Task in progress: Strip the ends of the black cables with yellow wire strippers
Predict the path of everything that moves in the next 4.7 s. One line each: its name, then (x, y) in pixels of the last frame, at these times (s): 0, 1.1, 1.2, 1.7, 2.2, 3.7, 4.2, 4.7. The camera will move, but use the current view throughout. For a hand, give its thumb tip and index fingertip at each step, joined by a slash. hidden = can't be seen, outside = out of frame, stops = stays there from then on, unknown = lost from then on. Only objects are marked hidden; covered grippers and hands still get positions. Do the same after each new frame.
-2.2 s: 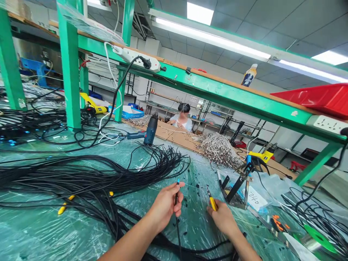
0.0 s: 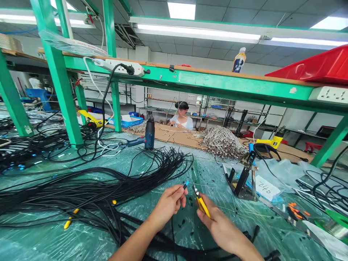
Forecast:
yellow-handled wire cutters: (202, 203) (204, 209) (205, 208) (199, 216) (196, 211) hidden hidden hidden
single black cable: (172, 222) (172, 233) (171, 234) (183, 207) (166, 224) (189, 225) (192, 231) (198, 232)
left hand: (185, 188)/(189, 195) (191, 196)/(191, 209) (191, 196)/(191, 209) (194, 204)/(197, 197) (180, 183)/(187, 184) (196, 200)/(195, 194) (200, 207)/(203, 201) (202, 210)/(206, 208)
right hand: (200, 212)/(198, 195) (203, 217)/(199, 199) (203, 215)/(199, 204) (203, 219)/(197, 212) (205, 218)/(195, 207) unknown

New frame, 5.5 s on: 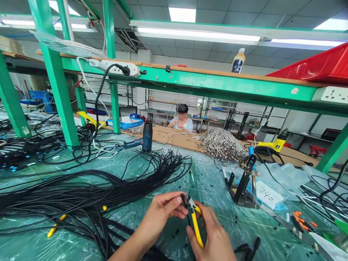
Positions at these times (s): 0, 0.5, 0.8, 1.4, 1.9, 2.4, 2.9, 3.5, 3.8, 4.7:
single black cable: (188, 216) (184, 201) (185, 206) (184, 201) (184, 201) (183, 201) (186, 211) (183, 199) (183, 201) (187, 214)
right hand: (193, 229)/(196, 204) (191, 227)/(196, 202) (188, 228)/(189, 212) (191, 228)/(195, 203) (190, 227)/(196, 201) (190, 227)/(193, 205) (190, 226)/(194, 207) (189, 228)/(194, 205) (189, 228)/(194, 203) (188, 227)/(191, 211)

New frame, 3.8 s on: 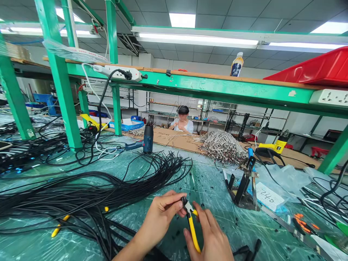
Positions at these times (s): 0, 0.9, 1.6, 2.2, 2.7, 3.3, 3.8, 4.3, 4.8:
single black cable: (184, 202) (187, 214) (184, 218) (189, 217) (187, 225) (184, 209) (183, 202) stops
left hand: (184, 203)/(191, 195) (183, 198)/(188, 197) (186, 202)/(185, 200) (185, 202)/(189, 199) (183, 206)/(186, 203) (182, 208)/(187, 203) (183, 201)/(186, 197) (184, 203)/(185, 202) (185, 202)/(185, 201)
right hand: (189, 229)/(195, 204) (189, 228)/(192, 212) (187, 229)/(187, 219) (188, 231)/(191, 211) (190, 237)/(193, 205) (189, 233)/(193, 203) (186, 232)/(192, 206) (188, 229)/(197, 201) (185, 229)/(198, 200)

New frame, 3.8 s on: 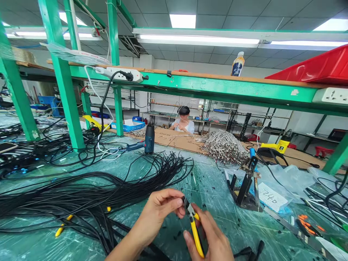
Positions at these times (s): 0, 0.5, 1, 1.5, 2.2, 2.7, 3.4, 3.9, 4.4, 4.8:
yellow-handled wire cutters: (194, 225) (195, 225) (194, 224) (195, 223) (195, 222) (201, 219) (221, 208) (213, 214) (213, 211) (212, 211)
single black cable: (184, 202) (186, 204) (186, 202) (184, 201) (186, 202) (190, 213) (181, 214) (188, 232) (198, 220) (198, 216)
left hand: (184, 201)/(187, 197) (186, 203)/(187, 202) (187, 202)/(186, 201) (185, 202)/(185, 201) (186, 203)/(187, 201) (183, 198)/(185, 198) (187, 203)/(194, 199) (198, 219)/(200, 232) (200, 220)/(200, 239) (200, 219)/(204, 233)
right hand: (188, 232)/(194, 206) (190, 229)/(199, 201) (187, 230)/(199, 200) (191, 229)/(195, 206) (192, 230)/(198, 202) (192, 226)/(194, 211) (213, 206)/(212, 200) (204, 217)/(201, 208) (204, 212)/(202, 209) (204, 210)/(200, 213)

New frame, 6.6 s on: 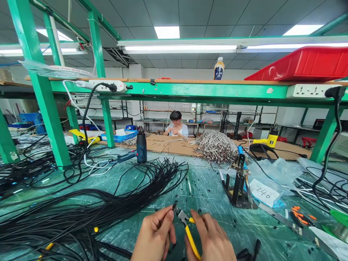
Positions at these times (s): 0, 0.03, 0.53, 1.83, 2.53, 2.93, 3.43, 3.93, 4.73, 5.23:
single black cable: (174, 207) (174, 208) (175, 209) (154, 256) (150, 258) (152, 251) (155, 253) (152, 259) (177, 211) (177, 209)
left hand: (176, 210)/(179, 212) (176, 211)/(179, 212) (178, 215)/(181, 233) (171, 212)/(174, 223) (174, 217)/(168, 233) (173, 210)/(176, 220) (175, 211)/(178, 222) (174, 211)/(168, 227) (177, 211)/(174, 230) (178, 212)/(183, 214)
right hand: (193, 238)/(192, 212) (193, 238)/(192, 212) (189, 236)/(192, 211) (189, 238)/(187, 210) (191, 241)/(187, 212) (182, 241)/(180, 245) (191, 236)/(190, 209) (186, 243)/(183, 221) (196, 231)/(196, 203) (193, 231)/(198, 199)

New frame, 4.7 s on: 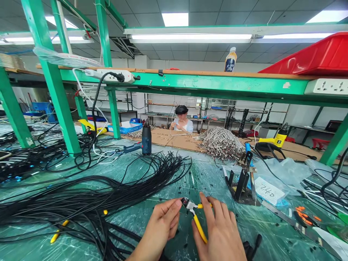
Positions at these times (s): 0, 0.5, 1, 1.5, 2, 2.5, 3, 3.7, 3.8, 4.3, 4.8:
single black cable: (182, 201) (182, 199) (182, 200) (179, 200) (157, 244) (179, 208) (156, 245) (178, 207) (179, 207) (177, 207) (151, 248)
left hand: (182, 201)/(179, 218) (183, 202)/(187, 204) (186, 206)/(190, 208) (180, 199)/(180, 210) (178, 202)/(179, 210) (181, 207)/(176, 221) (178, 203)/(176, 212) (180, 206)/(183, 216) (179, 206)/(183, 216) (178, 205)/(182, 212) (176, 211)/(181, 214)
right hand: (200, 221)/(200, 195) (196, 220)/(203, 192) (195, 221)/(200, 196) (188, 231)/(188, 222) (202, 224)/(196, 196) (200, 226)/(194, 201) (193, 227)/(191, 211) (197, 224)/(194, 198) (198, 224)/(193, 200) (202, 226)/(193, 202) (204, 226)/(194, 199)

